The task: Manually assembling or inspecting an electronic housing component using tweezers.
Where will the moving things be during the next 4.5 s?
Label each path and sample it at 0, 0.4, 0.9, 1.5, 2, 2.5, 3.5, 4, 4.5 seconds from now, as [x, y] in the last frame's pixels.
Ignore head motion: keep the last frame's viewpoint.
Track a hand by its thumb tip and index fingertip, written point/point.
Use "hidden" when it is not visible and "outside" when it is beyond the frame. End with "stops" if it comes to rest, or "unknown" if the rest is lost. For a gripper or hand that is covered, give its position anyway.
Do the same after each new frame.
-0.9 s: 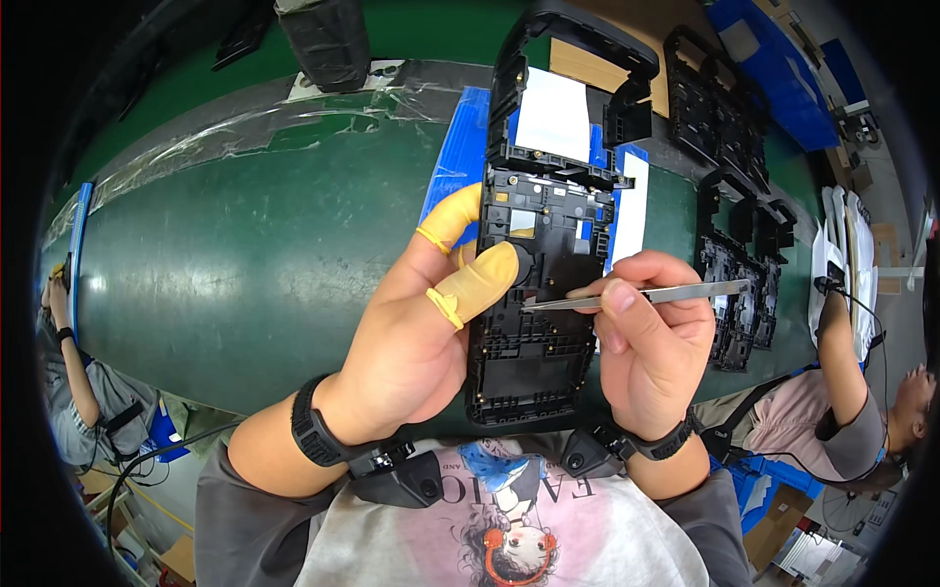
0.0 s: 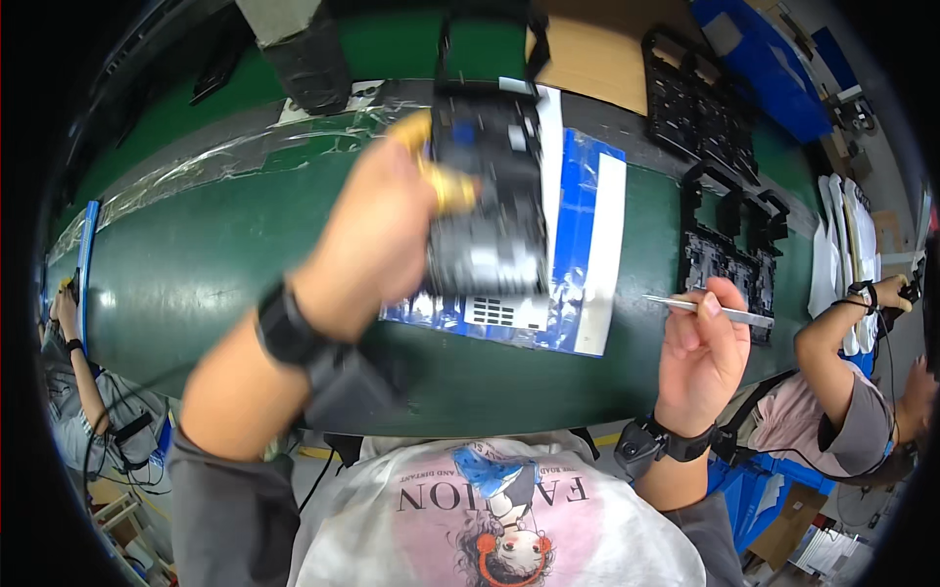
metal tweezers: [709, 310] [751, 374] [740, 362] [654, 298] [664, 301] [663, 305] [624, 321] [635, 316] [642, 297]
black plastic housing frame: [489, 154] [186, 67] stops
black plastic housing frame: [709, 252] [709, 252] [665, 242] [470, 201] [488, 208] [475, 214] [505, 239] [510, 234] [441, 186]
left hand: [477, 167]/[489, 115] [641, 168]/[611, 143] [675, 181]/[658, 155] [444, 194]/[433, 153] [467, 203]/[455, 166] [457, 212]/[447, 172] [464, 229]/[491, 179] [525, 309]/[495, 183] [448, 279]/[398, 129]
right hand: [713, 308]/[715, 279] [759, 371]/[760, 354] [744, 362]/[751, 330] [630, 298]/[633, 277] [644, 302]/[645, 283] [639, 304]/[641, 285] [595, 328]/[603, 294] [592, 320]/[601, 290] [623, 293]/[630, 272]

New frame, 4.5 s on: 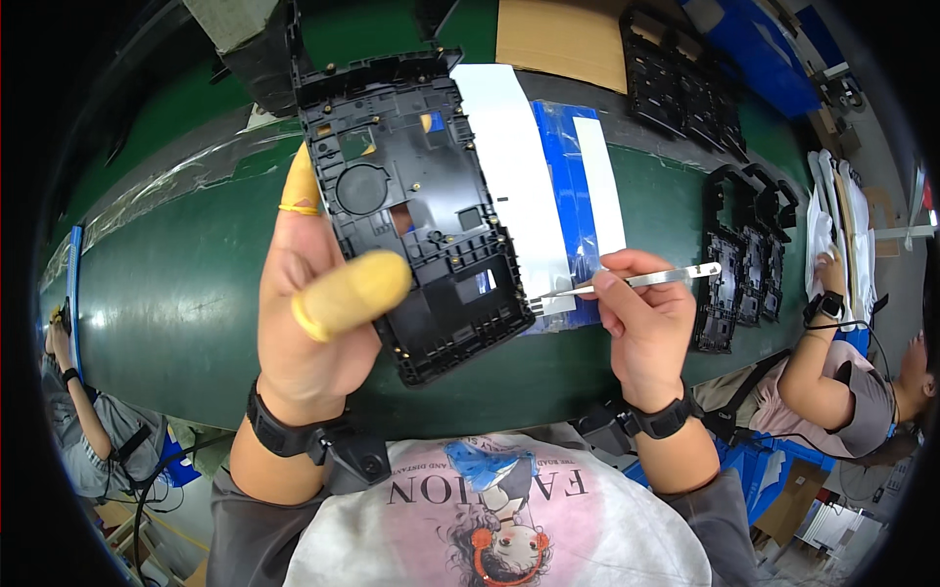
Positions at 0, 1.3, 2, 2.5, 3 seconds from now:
metal tweezers: [629, 282] [598, 282] [608, 278] [716, 308] [705, 325]
black plastic housing frame: [404, 176] hidden [492, 230] [394, 21] outside
black plastic housing frame: [652, 73] [652, 73] [652, 73] [652, 73] [643, 48]
right hand: [608, 278]/[614, 256] [571, 277]/[581, 244] [568, 278]/[577, 246] [720, 301]/[721, 278] [700, 317]/[702, 298]

